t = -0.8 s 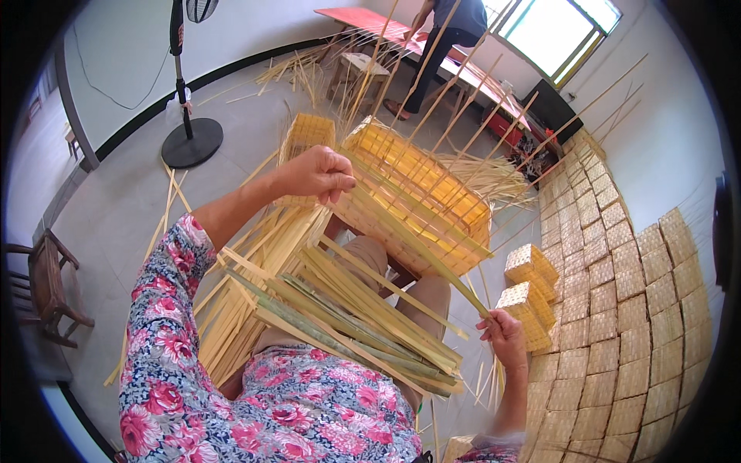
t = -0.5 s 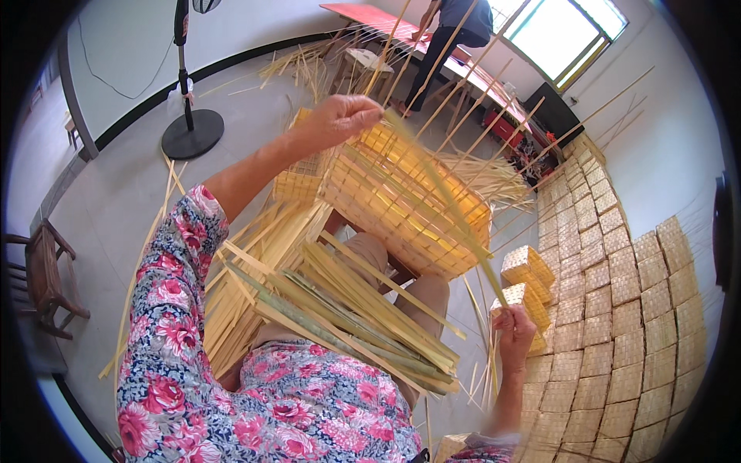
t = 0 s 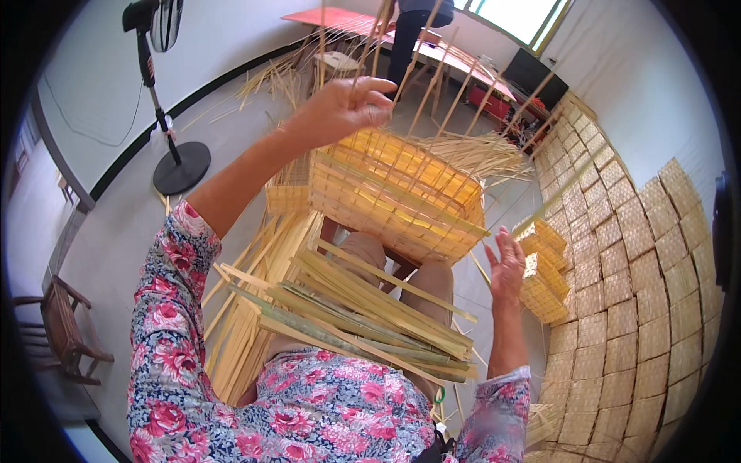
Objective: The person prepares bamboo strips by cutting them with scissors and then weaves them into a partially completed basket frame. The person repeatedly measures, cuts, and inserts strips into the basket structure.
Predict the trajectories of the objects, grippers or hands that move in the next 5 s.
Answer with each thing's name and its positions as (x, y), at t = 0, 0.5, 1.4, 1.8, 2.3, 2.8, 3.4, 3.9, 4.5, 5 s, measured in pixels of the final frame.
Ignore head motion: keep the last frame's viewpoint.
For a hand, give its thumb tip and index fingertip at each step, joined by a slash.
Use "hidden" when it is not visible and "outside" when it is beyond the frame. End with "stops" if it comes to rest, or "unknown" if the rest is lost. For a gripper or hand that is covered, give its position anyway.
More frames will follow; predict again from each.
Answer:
flat green bamboo strip: (558, 194) (541, 184) (527, 194) (622, 146) (395, 161) (409, 171) (410, 167) (403, 178) stops
unfinished woven basket with upright ribs: (396, 199) (396, 199) (398, 192) (376, 189) (376, 189) (376, 189) (398, 198) (395, 198) stops
left hand: (387, 116)/(392, 90) (436, 153)/(432, 118) (491, 214)/(507, 202) (457, 233)/(465, 227) (452, 243)/(466, 236) outside (383, 160)/(391, 153) (386, 174)/(388, 169) (360, 176)/(369, 153) (361, 179)/(366, 158)
right hand: (509, 237)/(506, 230) (483, 231)/(479, 228) (482, 231)/(478, 229) (524, 228)/(514, 227) (489, 222)/(486, 223) (494, 218)/(495, 220) (504, 217)/(501, 220) (502, 223)/(497, 221) stops

